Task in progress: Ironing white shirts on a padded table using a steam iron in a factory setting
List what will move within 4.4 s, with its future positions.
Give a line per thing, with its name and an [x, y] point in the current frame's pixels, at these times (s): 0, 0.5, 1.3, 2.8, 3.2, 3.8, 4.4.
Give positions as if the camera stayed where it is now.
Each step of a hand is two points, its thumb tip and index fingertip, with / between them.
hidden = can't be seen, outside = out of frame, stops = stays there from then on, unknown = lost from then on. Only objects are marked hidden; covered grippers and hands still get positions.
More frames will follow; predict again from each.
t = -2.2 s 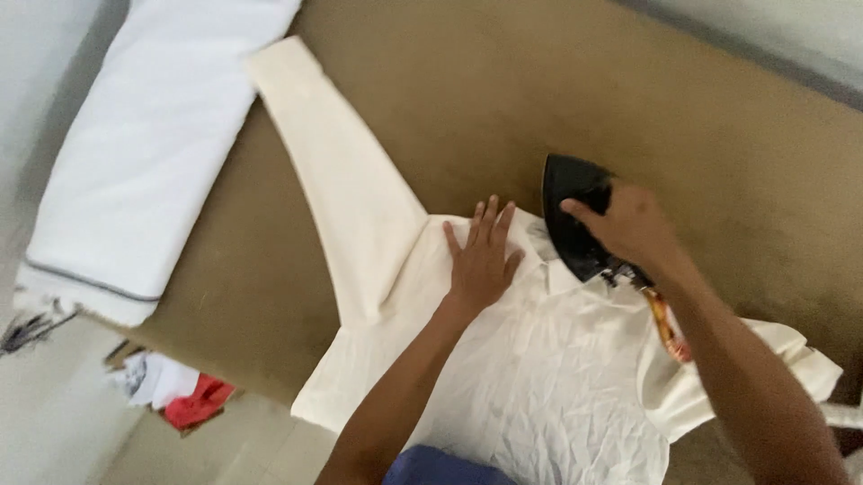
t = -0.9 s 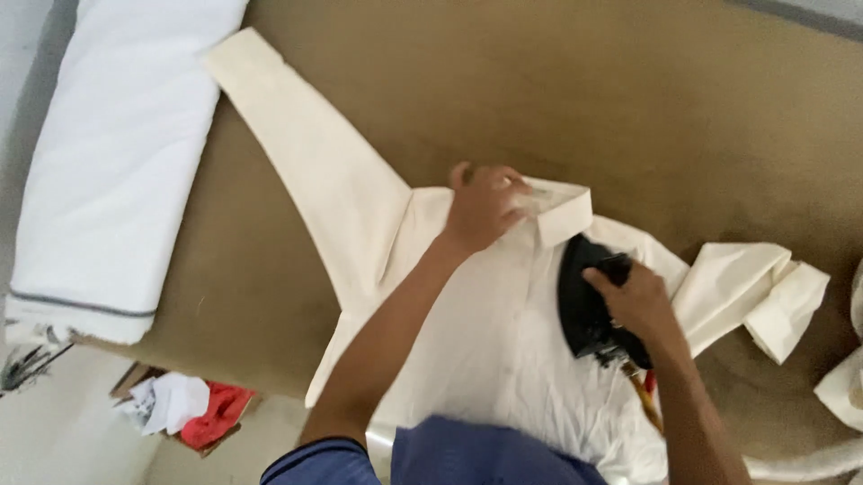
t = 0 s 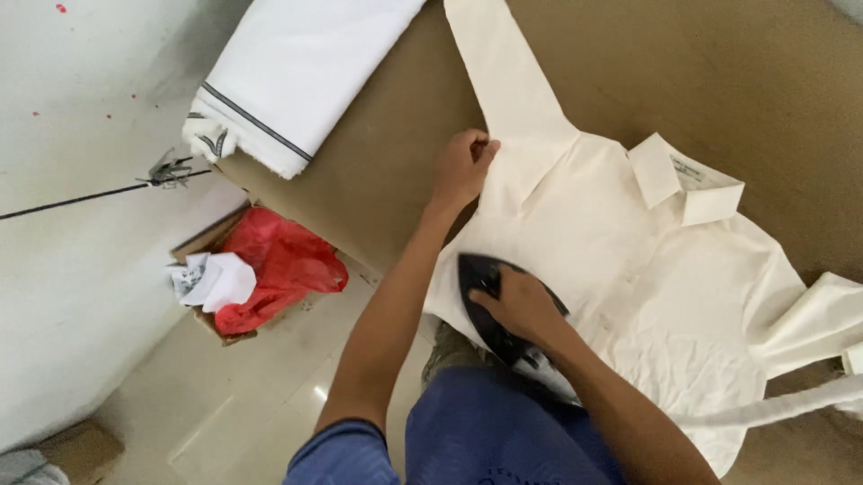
black steam iron: [510, 310] [564, 297] [694, 404] [785, 460] [785, 460] [813, 438] [786, 288]
cream button-up shirt: [614, 310] [623, 315] [655, 321] [663, 198] [668, 229] stops
left hand: [497, 141]/[487, 139] [474, 260]/[472, 240] [801, 330]/[797, 314] [642, 185]/[645, 153] [690, 421]/[716, 391] [724, 403]/[740, 397] [747, 461]/[761, 440]
right hand: [472, 288]/[500, 271] [543, 281]/[564, 276] [732, 400]/[731, 406] [808, 344]/[840, 333] outside outside [824, 260]/[831, 272]

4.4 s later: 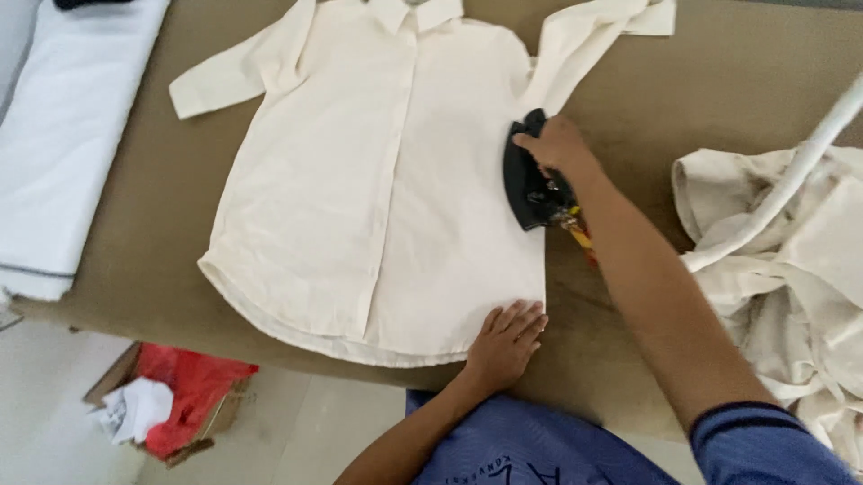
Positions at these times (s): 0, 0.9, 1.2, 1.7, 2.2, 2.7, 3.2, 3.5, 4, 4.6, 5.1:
black steam iron: [537, 175] [525, 307] [490, 338] [427, 350] [477, 351] [519, 280] [424, 342] [450, 289] [483, 211] [465, 210] [384, 211]
cream button-up shirt: [391, 175] [386, 206] [388, 202] [397, 192] [390, 184] [390, 184] [390, 184] [390, 184] [381, 175] [371, 168] [365, 180]
left hand: [540, 338]/[546, 314] [385, 334]/[383, 340] [371, 321]/[367, 330] [337, 320]/[339, 334] [393, 345]/[382, 331] [433, 318]/[425, 301] [388, 348]/[363, 336] [375, 317]/[352, 309] [345, 309]/[337, 306] [349, 337]/[346, 337] [351, 339]/[351, 337]
right hand: [511, 140]/[539, 146] [491, 314]/[523, 312] [454, 353]/[483, 340] [384, 359]/[404, 330] [431, 354]/[458, 339] [489, 258]/[533, 269] [374, 334]/[400, 317] [406, 277]/[440, 270] [394, 289]/[406, 264] [436, 206]/[466, 198] [359, 170]/[398, 173]

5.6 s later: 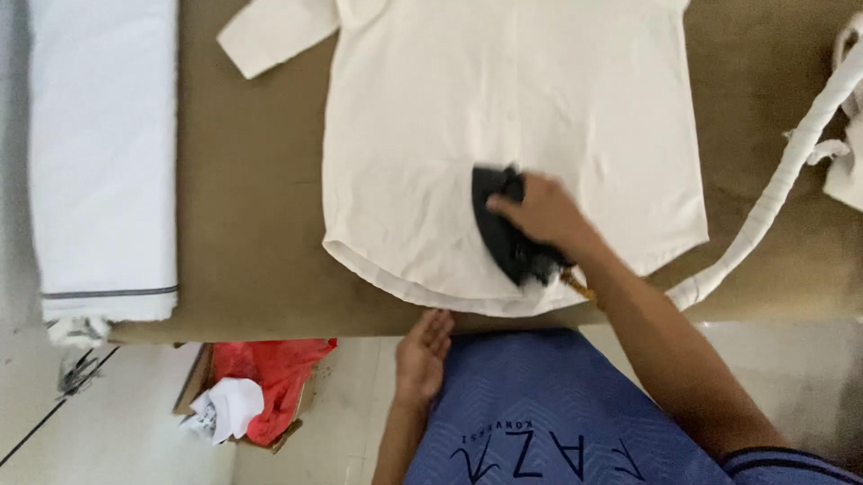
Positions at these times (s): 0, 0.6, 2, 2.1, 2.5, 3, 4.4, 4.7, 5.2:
black steam iron: [515, 226] [479, 303] [351, 276] [384, 304] [593, 200] [679, 89] hidden [387, 131] [318, 221]
cream button-up shirt: [512, 115] [500, 128] [464, 127] [480, 130] [497, 103] [473, 64] [450, 77] [439, 92] [438, 100]
left hand: [431, 312]/[437, 304] [360, 235]/[357, 259] [280, 235]/[277, 227] [299, 222]/[289, 218] [329, 218]/[317, 218] [321, 224]/[321, 224] [316, 166]/[301, 151] [304, 214]/[314, 222] [265, 236]/[273, 236]
right hand: [486, 195]/[516, 196] [443, 317]/[470, 293] [311, 261]/[337, 235] [343, 310]/[359, 274] [586, 175]/[614, 190] [573, 24]/[585, 59] unknown

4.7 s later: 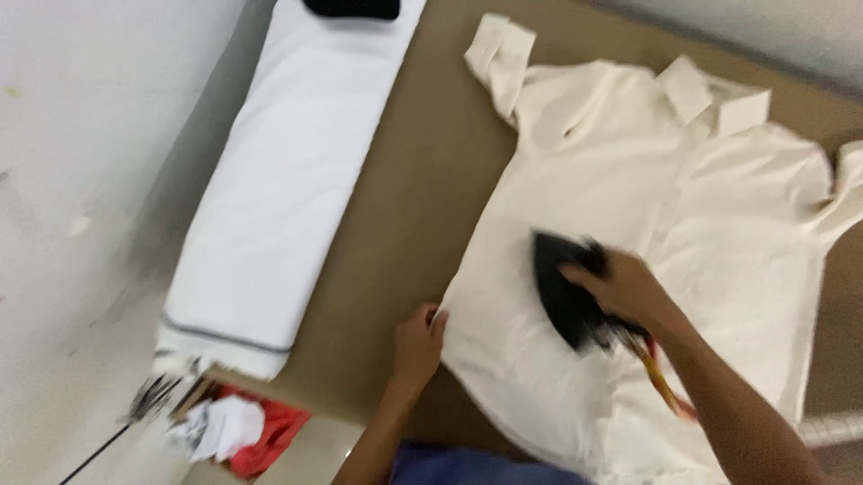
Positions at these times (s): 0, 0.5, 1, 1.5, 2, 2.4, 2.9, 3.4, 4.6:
black steam iron: [580, 290] [471, 341] [578, 410] [605, 288] [597, 423] [812, 342] outside outside outside
cream button-up shirt: [645, 276] [642, 284] [657, 281] [650, 285] [647, 297] [647, 297] [647, 297] [647, 297] outside
left hand: [445, 313]/[442, 317] [408, 327]/[410, 326] [460, 303]/[442, 298] [439, 353]/[429, 345] [465, 371]/[453, 357] outside [635, 474]/[630, 456] [545, 400]/[528, 405] [616, 394]/[639, 376]
right hand: [567, 265]/[599, 279] [437, 324]/[464, 318] [549, 367]/[566, 381] [569, 239]/[590, 260] [533, 382]/[544, 359] [738, 266]/[754, 295] [705, 389]/[707, 379] outside outside

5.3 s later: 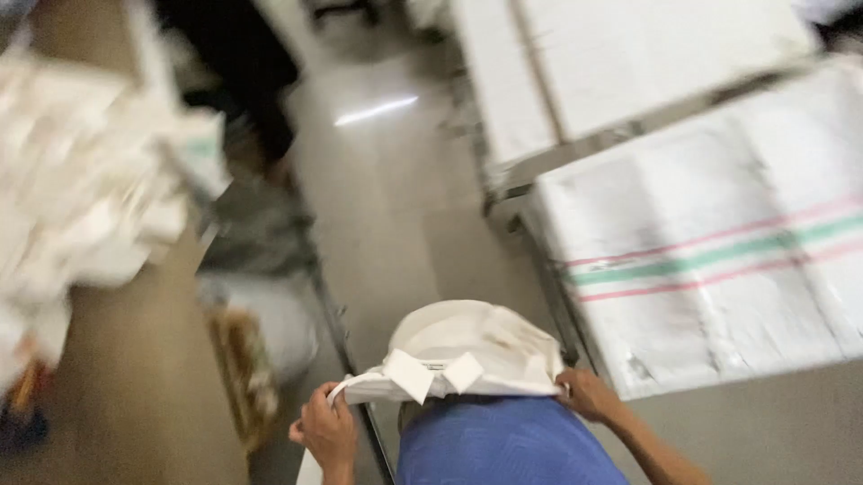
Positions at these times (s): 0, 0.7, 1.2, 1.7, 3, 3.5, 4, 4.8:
black steam iron: [16, 420] hidden hidden hidden outside outside outside outside
cream button-up shirt: [458, 353] [741, 253] [712, 269] [712, 269] hidden hidden hidden hidden
left hand: [343, 391]/[340, 383] [812, 89]/[831, 81] [681, 247]/[708, 222] [572, 283]/[576, 259] outside outside outside outside
right hand: [556, 388]/[555, 387] outside [699, 289]/[734, 287] [655, 325]/[679, 306] outside outside [102, 437]/[60, 451] outside

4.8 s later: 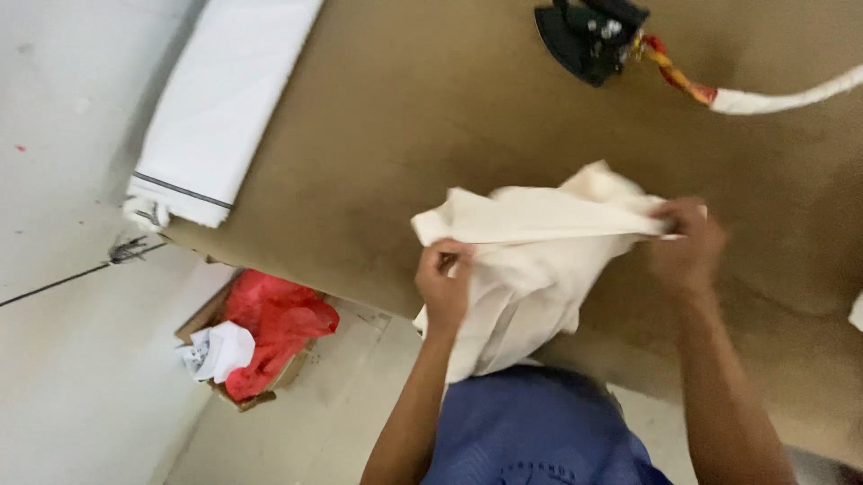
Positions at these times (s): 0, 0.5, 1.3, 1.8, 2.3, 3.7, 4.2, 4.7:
cream button-up shirt: [526, 263] [605, 296] [602, 278] [592, 279] [590, 282] [587, 338] [369, 482] [466, 247]
left hand: [477, 259]/[460, 256] [544, 345]/[521, 299] [527, 246]/[566, 244] [542, 277]/[542, 266] [573, 310]/[566, 298] [561, 394]/[570, 379] outside [420, 181]/[397, 184]
right hand: [646, 233]/[652, 218] [599, 391]/[644, 321] [652, 279]/[632, 271] [618, 288]/[633, 277] [608, 306]/[631, 304] [635, 367]/[625, 355] outside [705, 305]/[722, 304]

